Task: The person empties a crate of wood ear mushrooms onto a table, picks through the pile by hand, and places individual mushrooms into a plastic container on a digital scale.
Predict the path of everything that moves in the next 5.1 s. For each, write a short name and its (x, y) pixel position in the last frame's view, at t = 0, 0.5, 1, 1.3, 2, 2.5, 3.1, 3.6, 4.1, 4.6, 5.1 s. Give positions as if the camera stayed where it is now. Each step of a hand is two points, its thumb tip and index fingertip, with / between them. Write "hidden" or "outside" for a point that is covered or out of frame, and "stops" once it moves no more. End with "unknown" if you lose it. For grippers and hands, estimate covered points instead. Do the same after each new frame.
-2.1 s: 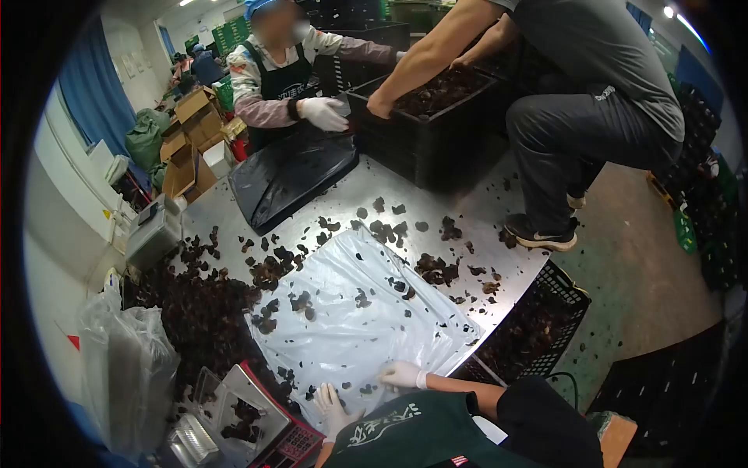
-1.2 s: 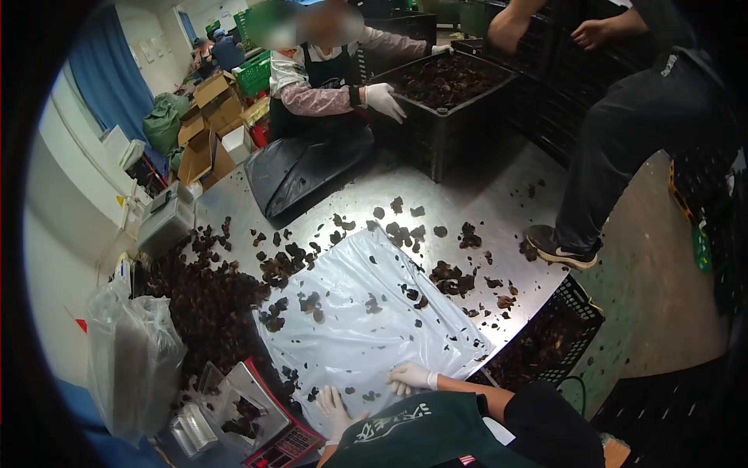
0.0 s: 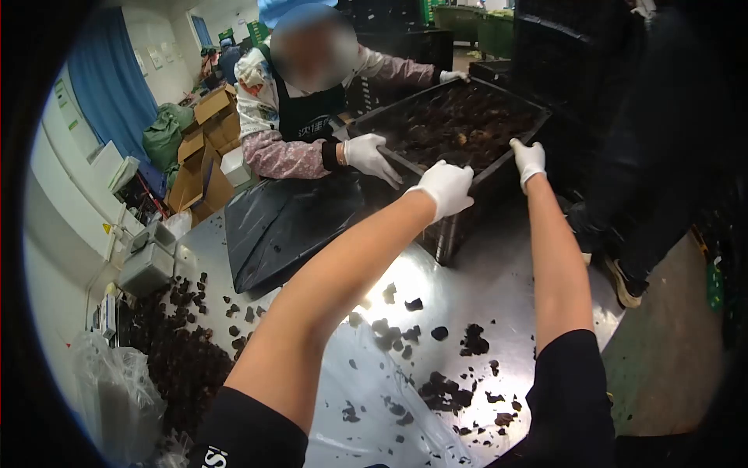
black slotted plastic crate: (453, 152) (436, 147) (424, 122) (387, 83) (316, 162) (322, 162) (309, 176) (243, 258) (164, 312) (106, 331) (95, 317)
left hand: (465, 205)/(462, 180) (460, 191)/(463, 191) (443, 223)/(443, 204) (369, 291)/(333, 262) (269, 440)/(254, 448) (273, 434)/(254, 444) (260, 315)/(236, 311) (206, 357)/(211, 347) (156, 377)/(166, 369) (120, 378)/(124, 362) (122, 363)/(122, 344)
right hand: (511, 139)/(532, 143) (520, 139)/(522, 139) (505, 122)/(505, 112) (444, 116)/(474, 75) (344, 283)/(366, 231) (348, 284)/(365, 233) (474, 184)/(481, 176) (428, 202)/(406, 208) (147, 280)/(162, 249) (62, 303)/(63, 279) unknown

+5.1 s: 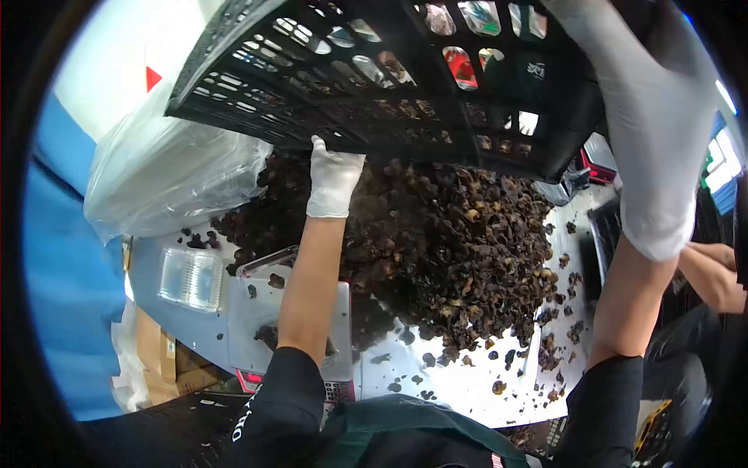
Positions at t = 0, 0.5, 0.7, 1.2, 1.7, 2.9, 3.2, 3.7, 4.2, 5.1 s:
black slotted plastic crate: (397, 76) (660, 223) (673, 342) outside outside outside outside stops
left hand: (315, 132)/(340, 116) (280, 155)/(328, 112) (278, 244)/(349, 199) outside/(440, 420) outside unknown

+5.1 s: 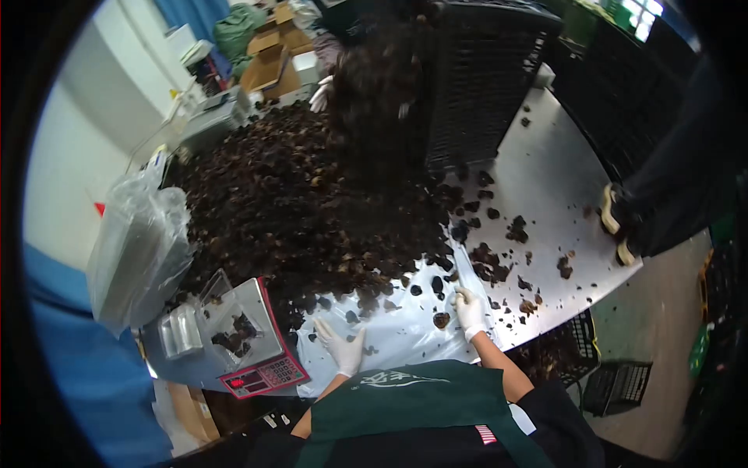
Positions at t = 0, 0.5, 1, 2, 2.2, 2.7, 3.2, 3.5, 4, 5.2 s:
black slotted plastic crate: (473, 82) (473, 82) (473, 82) (358, 90) (362, 94) (328, 106) (218, 143) (202, 154) (225, 119) (318, 96)
left hand: (363, 331)/(318, 318) (375, 334)/(340, 312) (381, 302)/(379, 274) (304, 137)/(302, 140) (301, 152)/(310, 151) (244, 176)/(261, 178) (161, 205)/(165, 195) (157, 208)/(163, 200) (159, 185)/(165, 188) unknown
right hand: (458, 296)/(456, 288) (459, 293)/(456, 289) (459, 292)/(457, 289) (489, 115)/(484, 124) (483, 101)/(477, 108) (422, 72)/(449, 72) (218, 133)/(232, 108) (180, 154)/(189, 125) (191, 112)/(200, 83) (609, 153)/(583, 139)

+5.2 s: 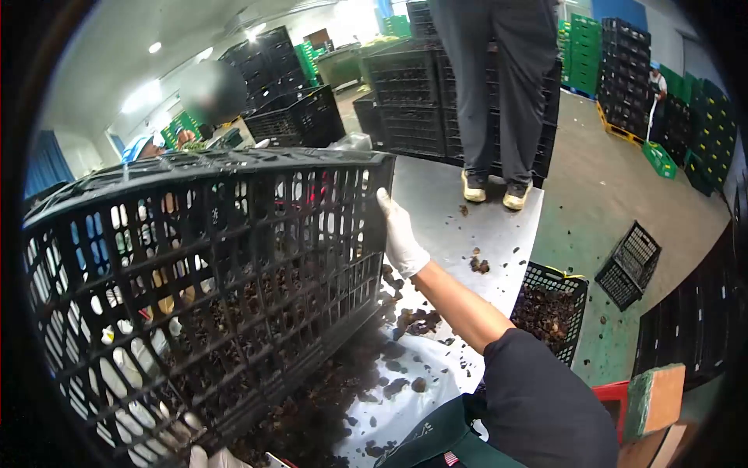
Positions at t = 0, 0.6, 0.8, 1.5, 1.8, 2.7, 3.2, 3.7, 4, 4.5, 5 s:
black slotted plastic crate: (210, 298) outside hidden hidden hidden (711, 213) (706, 194) (714, 175) (709, 181) (686, 214) (682, 213)
right hand: (382, 191)/(365, 198) (568, 331)/(550, 322) (603, 384)/(589, 373) (655, 399)/(646, 388) (663, 393)/(656, 382) unknown

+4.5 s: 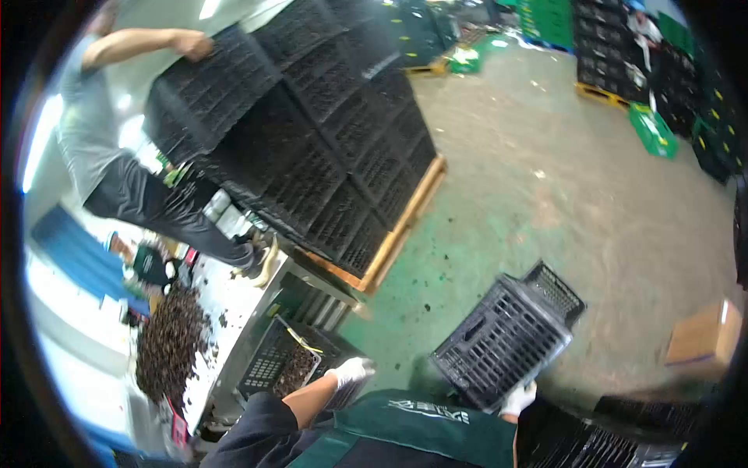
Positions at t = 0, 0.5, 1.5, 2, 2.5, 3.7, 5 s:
black slotted plastic crate: (503, 342) (535, 315) hidden hidden hidden (549, 314) (549, 314)
left hand: (375, 372)/(373, 363) (383, 366)/(380, 358) (293, 435)/(295, 434) outside outside (213, 438)/(214, 435) (228, 429)/(231, 428)
right hand: (522, 378)/(526, 373) (559, 341)/(555, 346) (396, 365)/(401, 370) (284, 410)/(287, 408) (250, 418)/(255, 417) (234, 437)/(240, 436) (262, 436)/(271, 437)

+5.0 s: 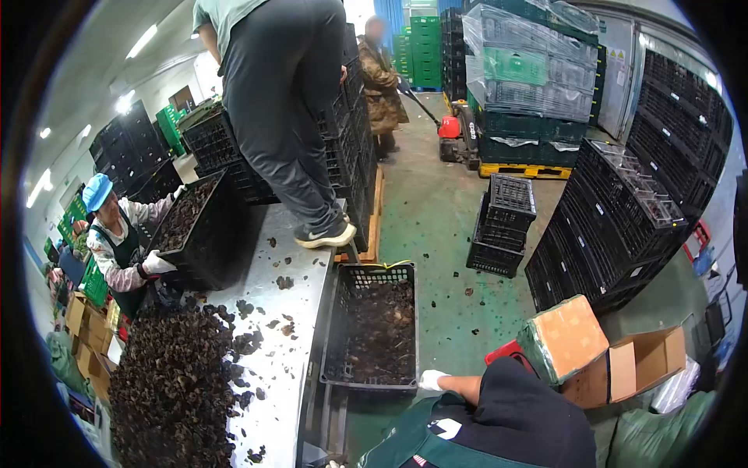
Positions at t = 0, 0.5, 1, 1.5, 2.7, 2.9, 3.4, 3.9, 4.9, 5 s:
black plastic crate full of mushrooms: (205, 232) (205, 232) (205, 232) (205, 232) (205, 232) (205, 232) (205, 232) (205, 232) (186, 222) (196, 217)
left hand: (335, 463)/(338, 459) (334, 466)/(336, 458) outside outside outside outside (258, 442)/(257, 441) (191, 368)/(179, 358) (179, 246)/(172, 229) (199, 257)/(194, 238)
right hand: (417, 386)/(423, 384) (418, 387)/(420, 386) (416, 391)/(418, 389) (412, 396)/(414, 394) (360, 409)/(362, 409) (303, 407)/(307, 409) (274, 387)/(277, 392) (218, 299)/(218, 284) (266, 201)/(255, 198) (276, 186)/(263, 172)

